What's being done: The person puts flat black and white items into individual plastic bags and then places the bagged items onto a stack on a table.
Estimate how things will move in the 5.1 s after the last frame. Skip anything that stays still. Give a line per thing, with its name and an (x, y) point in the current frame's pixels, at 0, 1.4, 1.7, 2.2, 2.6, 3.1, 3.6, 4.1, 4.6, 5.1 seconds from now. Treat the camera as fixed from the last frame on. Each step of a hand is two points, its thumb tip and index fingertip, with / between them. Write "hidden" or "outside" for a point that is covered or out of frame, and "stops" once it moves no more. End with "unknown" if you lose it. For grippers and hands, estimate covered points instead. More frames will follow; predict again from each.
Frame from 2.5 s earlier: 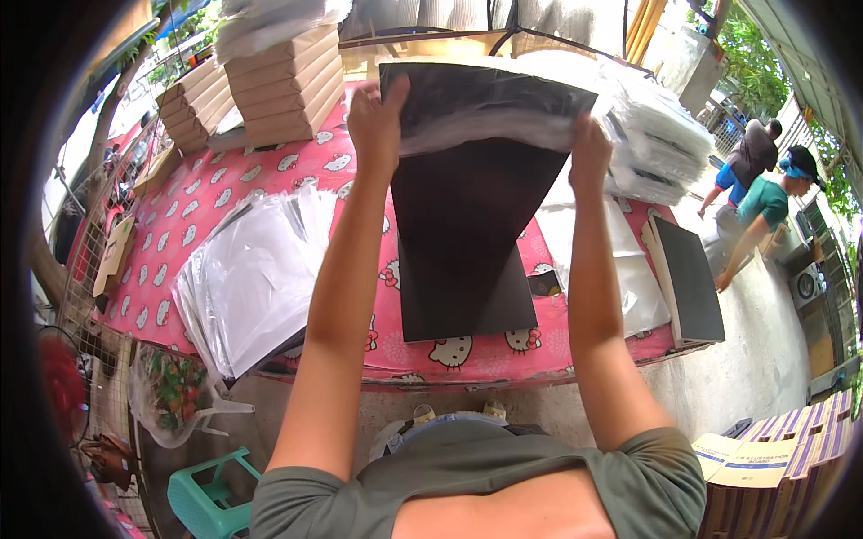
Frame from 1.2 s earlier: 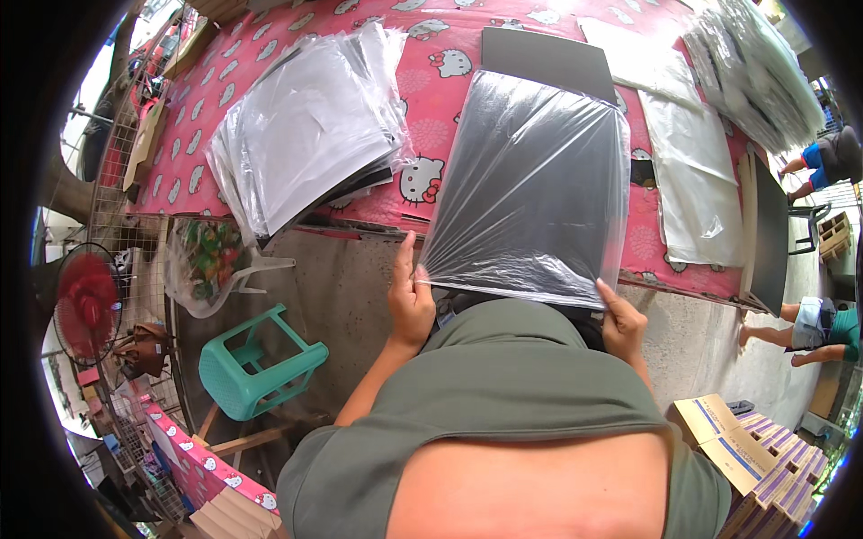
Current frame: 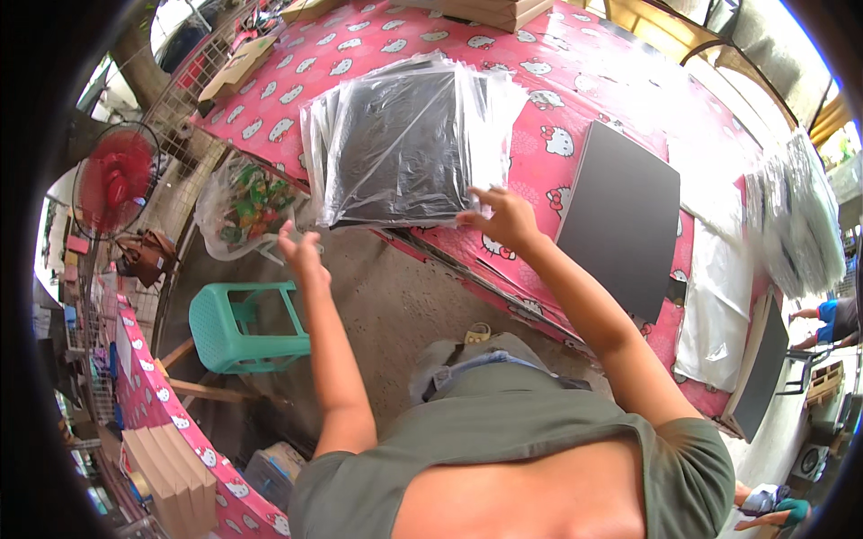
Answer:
black and white board: (398, 148) (344, 168) (356, 167) hidden hidden hidden hidden hidden hidden hidden
clear plastic bag: (398, 151) (343, 170) (355, 170) hidden hidden hidden hidden hidden hidden hidden
stack of bagged boards: (407, 141) (354, 136) (347, 145) (322, 125) (333, 59) (360, 83) (346, 92) (398, 101) (395, 94) (339, 84)
left hand: (312, 232)/(289, 220) (287, 113)/(268, 106) (279, 157)/(260, 153) (273, 172)/(261, 154) (271, 93)/(256, 71) (311, 97)/(306, 70) (272, 98)/(265, 78) (243, 73)/(241, 73) (255, 74)/(258, 67) (265, 66)/(274, 62)
right hand: (467, 214)/(474, 194) (451, 91)/(485, 122) (450, 88)/(479, 122) (420, 122)/(439, 110) (488, 94)/(528, 74) (490, 93)/(520, 90) (510, 111)/(534, 102) (494, 95)/(512, 96) (483, 83)/(509, 82) (481, 94)/(506, 94)

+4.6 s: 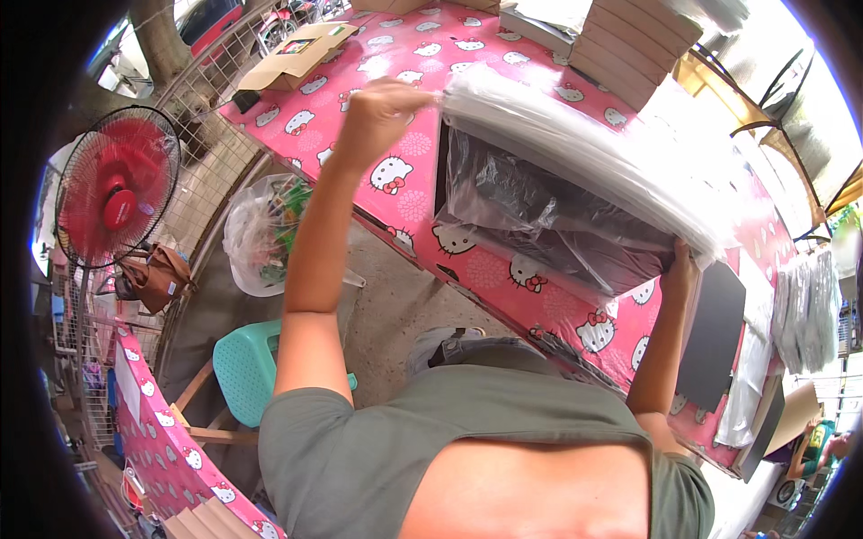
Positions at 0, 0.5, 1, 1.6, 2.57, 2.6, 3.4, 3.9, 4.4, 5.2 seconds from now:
stack of bagged boards: (573, 186) (569, 187) (593, 206) (553, 195) (539, 192) (539, 189) (500, 186) (599, 240) (591, 214) (502, 69)
left hand: (420, 101)/(431, 91) (459, 102)/(439, 87) (536, 184)/(562, 111) (451, 121)/(391, 97) (453, 117)/(451, 120) (453, 114)/(451, 118) (350, 280)/(357, 282) (600, 212)/(630, 102) (561, 196)/(562, 128) (438, 130)/(405, 95)
right hand: (685, 234)/(690, 225) (679, 241)/(682, 234) (741, 202)/(753, 162) (637, 231)/(652, 175) (606, 202)/(618, 147) (599, 198)/(609, 143) (536, 225)/(527, 174) (640, 230)/(634, 184) (689, 269)/(699, 248) (510, 40)/(545, 7)

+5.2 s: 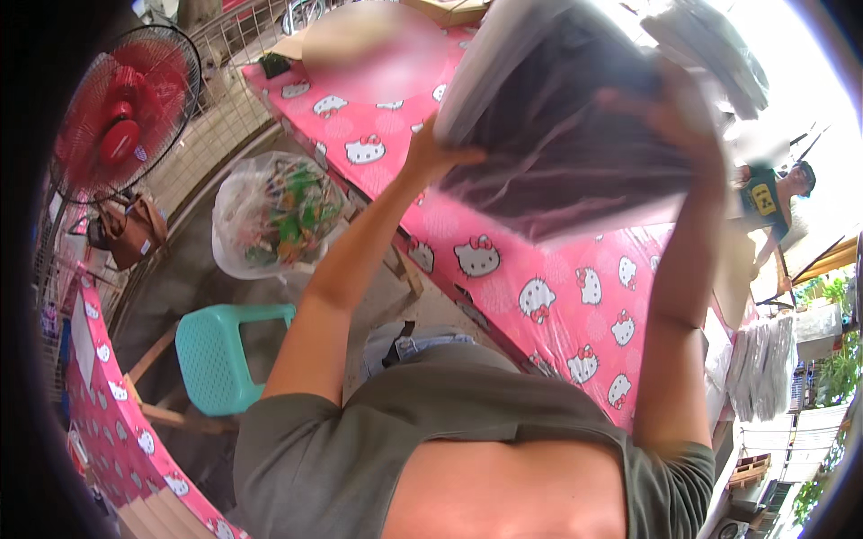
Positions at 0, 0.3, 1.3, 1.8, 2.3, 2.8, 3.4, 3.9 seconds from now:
stack of bagged boards: (566, 121) (503, 117) (508, 117) (529, 128) (518, 134) (521, 129) (461, 147) (422, 144)
left hand: (484, 156)/(454, 113) (460, 31)/(443, 21) (561, 44)/outside (531, 70)/(529, 20) (475, 67)/(462, 48) (445, 149)/(425, 115) (414, 163)/(385, 174) (372, 142)/(350, 145)
right hand: (597, 108)/(625, 85) (536, 86)/(570, 50) (511, 74)/(526, 33) (626, 142)/(628, 137) (584, 141)/(591, 130) (519, 198)/(527, 187) (483, 196)/(483, 210) (426, 181)/(427, 202)

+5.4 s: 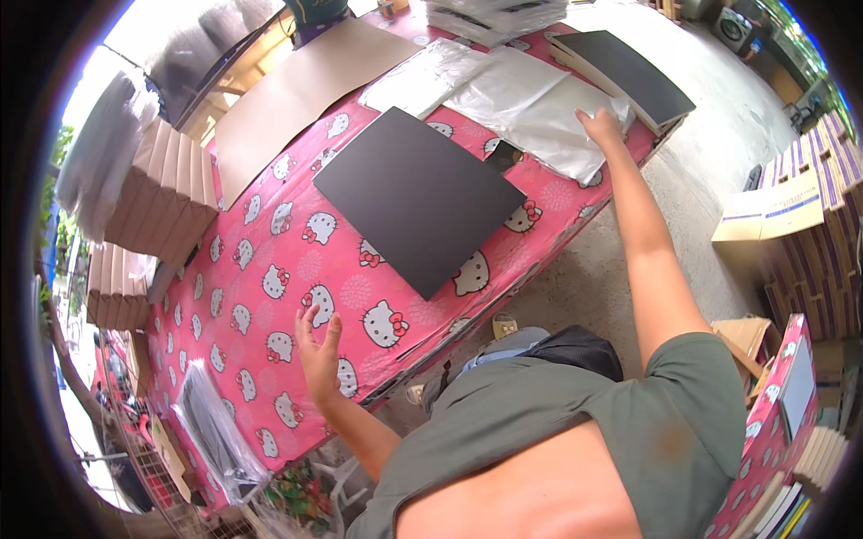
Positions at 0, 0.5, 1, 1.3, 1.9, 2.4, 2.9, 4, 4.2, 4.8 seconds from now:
clear plastic bag: (546, 115) (551, 110) (543, 115) (493, 184) (481, 258) (486, 273) (478, 271) (475, 234) (484, 213) (448, 303)
clear plastic bag: hidden hidden hidden (516, 111) (516, 111) (528, 120) (554, 123) stops
left hand: (336, 317)/(319, 307) (355, 330)/(339, 326) (376, 300)/(364, 285) (480, 251)/(457, 210) (375, 247)/(377, 241) (400, 261)/(395, 257) (371, 275)/(358, 263) (363, 275)/(372, 280) (451, 295)/(454, 296) (297, 315)/(330, 275)
right hand: (581, 117)/(595, 114) (578, 191)/(585, 189) (582, 108)/(582, 111) (453, 260)/(455, 250) (462, 237)/(461, 223) (517, 147)/(521, 141) (467, 222)/(469, 224) (489, 196)/(486, 190) (528, 129)/(524, 139) (544, 211)/(515, 208)

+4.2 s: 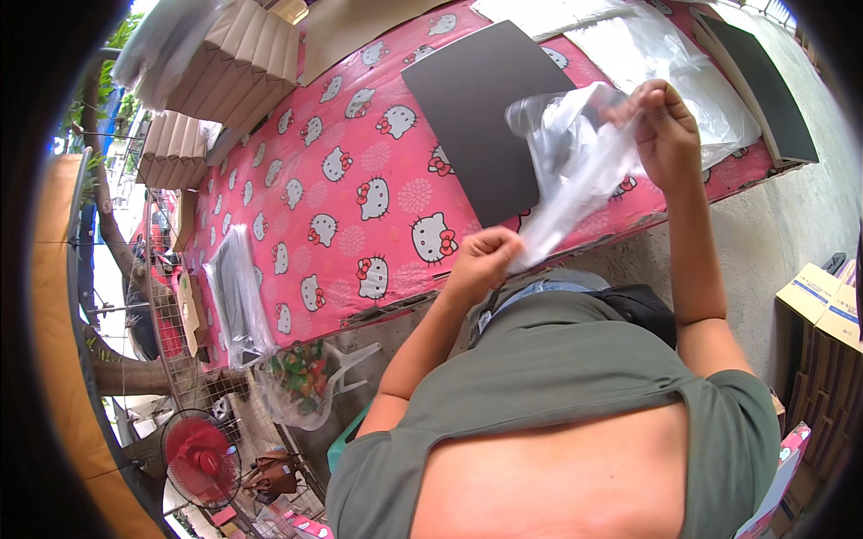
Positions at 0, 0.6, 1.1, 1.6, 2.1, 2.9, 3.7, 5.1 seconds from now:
black and white board: (485, 115) (485, 115) (485, 115) (485, 115) (485, 115) (525, 133) (395, 55) (487, 198)
clear plastic bag: (573, 162) (508, 243) (511, 271) (527, 239) (568, 217) (552, 211) (263, 49) (490, 198)
left hand: (509, 234)/(512, 235) (341, 206)/(386, 174) (387, 228)/(416, 193) (419, 227)/(439, 210) (477, 230)/(478, 224) (458, 227)/(454, 227) (209, 88)/(223, 70) (406, 296)/(404, 297)
right hand: (651, 92)/(644, 101) (640, 188)/(610, 171) (613, 258)/(604, 250) (621, 247)/(622, 248) (632, 178)/(633, 175) (626, 186)/(618, 167) outside (610, 294)/(609, 286)

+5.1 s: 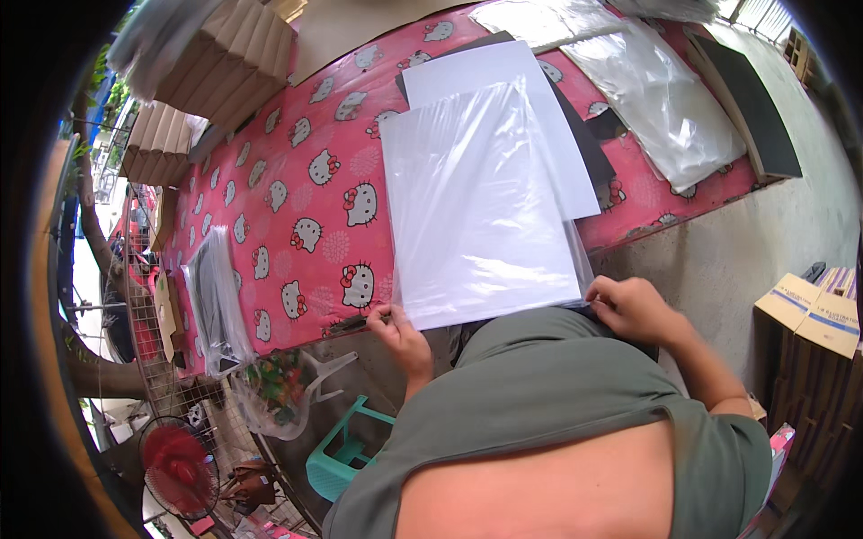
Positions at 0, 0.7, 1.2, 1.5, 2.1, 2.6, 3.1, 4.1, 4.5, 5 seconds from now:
black and white board: (479, 209) (319, 206) stops
clear plastic bag: (481, 209) (319, 204) stops
black and white board: (519, 94) (519, 94) (519, 94) (519, 94) (519, 94) (519, 94) (519, 94) (519, 94) (496, 139) (429, 43)
clear plastic bag: (654, 101) (654, 101) (584, 117) (569, 169) (496, 151) (491, 162) (498, 213) (567, 263) (518, 217) outside
left hand: (392, 307)/(390, 308) (296, 310)/(296, 299) (540, 191)/(526, 128) (507, 155)/(504, 144) (383, 166)/(392, 154) (355, 167)/(358, 150) (401, 196)/(413, 204) (452, 278)/(460, 268) (429, 229)/(427, 224) (252, 44)/(264, 39)
right hand: (598, 305)/(596, 297) (709, 106)/(718, 105) (543, 190)/(538, 188) (567, 193)/(560, 132) (597, 119)/(593, 112) (575, 128)/(577, 125) (607, 178)/(594, 176) (635, 243)/(623, 234) (601, 193)/(599, 181) outside

